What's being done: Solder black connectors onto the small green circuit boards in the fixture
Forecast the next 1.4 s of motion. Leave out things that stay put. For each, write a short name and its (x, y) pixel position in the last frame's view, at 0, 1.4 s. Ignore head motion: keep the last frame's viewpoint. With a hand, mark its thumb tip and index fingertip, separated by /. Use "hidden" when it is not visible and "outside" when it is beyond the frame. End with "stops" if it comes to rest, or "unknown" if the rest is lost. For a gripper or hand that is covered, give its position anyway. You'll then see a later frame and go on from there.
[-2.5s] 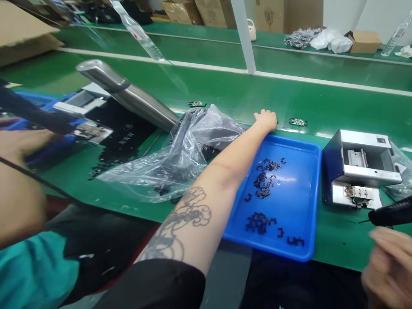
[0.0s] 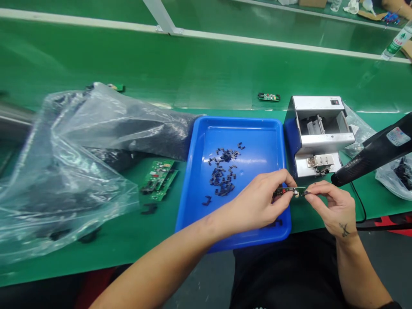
small green circuit board: (292, 191) (297, 170)
left hand: (291, 193)/(294, 194) (287, 176)/(293, 179)
right hand: (306, 196)/(307, 197) (305, 178)/(298, 174)

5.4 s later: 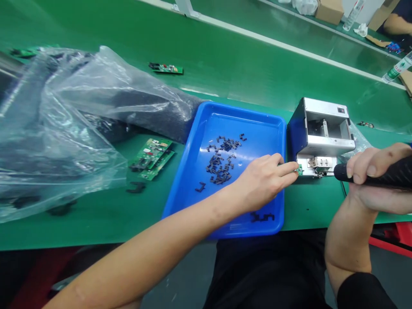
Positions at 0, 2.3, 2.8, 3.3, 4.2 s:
small green circuit board: (298, 169) (295, 172) (254, 94) stops
small green circuit board: (166, 68) (166, 68) (166, 68) (181, 70) (226, 91)
left hand: (287, 175)/(293, 178) (287, 176)/(292, 175) (263, 104)/(259, 101) (223, 88)/(215, 79) (241, 103)/(241, 105)

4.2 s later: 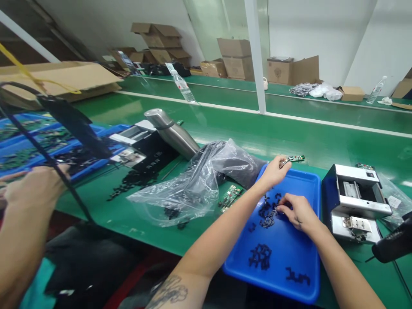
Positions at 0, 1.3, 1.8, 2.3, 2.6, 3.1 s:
black electric screwdriver: (395, 243) (395, 243) (395, 243) (395, 243) (395, 243) outside
small green circuit board: (285, 161) (329, 224) (326, 224) (332, 220) (336, 219) (337, 219)
left hand: (288, 162)/(288, 162) (325, 228)/(325, 229) (324, 229)/(325, 231) (327, 227)/(331, 232) (324, 227)/(329, 234) (313, 223)/(328, 230)
right hand: (275, 208)/(277, 201) (342, 235)/(338, 238) (339, 234)/(336, 236) (343, 232)/(338, 231) (342, 234)/(337, 231) outside

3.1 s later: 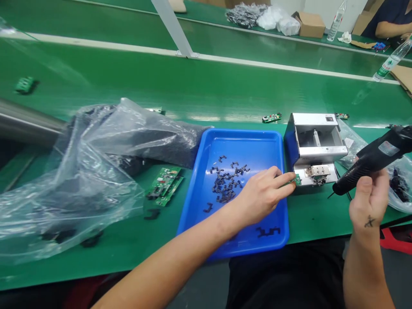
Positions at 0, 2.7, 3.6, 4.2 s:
black electric screwdriver: (375, 160) (344, 157) (331, 157) (364, 181)
left hand: (275, 186)/(291, 187) (288, 188)/(292, 191) (289, 187)/(292, 190) (279, 187)/(290, 191)

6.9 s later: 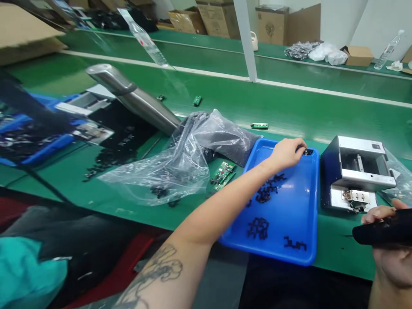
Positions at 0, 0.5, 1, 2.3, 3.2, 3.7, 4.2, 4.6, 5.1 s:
black electric screwdriver: (386, 233) (385, 208) (385, 208) (385, 208) (385, 208) (385, 208) (385, 208) outside outside
small green circuit board: (306, 152) (316, 138) stops
small green circuit board: (259, 125) (259, 125) (268, 127) (278, 186) (319, 196) (338, 197) (340, 197) (341, 196) (344, 197)
left hand: (302, 149)/(305, 150) (285, 130)/(282, 124) (272, 130)/(267, 125) (283, 187)/(288, 186) (318, 200)/(325, 206) (327, 203)/(329, 205) (324, 202)/(325, 205) (318, 197)/(327, 202) (312, 195)/(328, 201)
right hand: outside/(394, 205) (379, 248)/(382, 243) (273, 197)/(270, 191) (293, 188)/(296, 189) (330, 205)/(329, 204) (341, 206)/(337, 205) outside outside outside

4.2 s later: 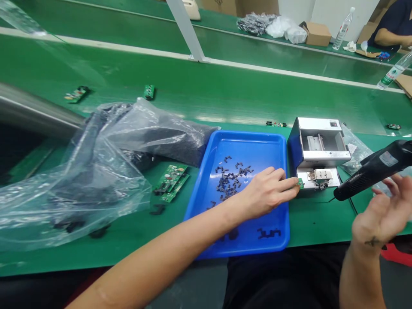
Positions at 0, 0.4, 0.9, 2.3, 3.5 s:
black electric screwdriver: (377, 168) (388, 200) (395, 179) (372, 129) (396, 183)
left hand: (291, 189)/(294, 191) (285, 186)/(296, 188) (280, 184)/(297, 186) (287, 188)/(297, 188) (283, 187)/(296, 187)
right hand: (372, 196)/(390, 177) outside/(386, 179) outside/(397, 152) outside/(349, 101) outside/(406, 154)

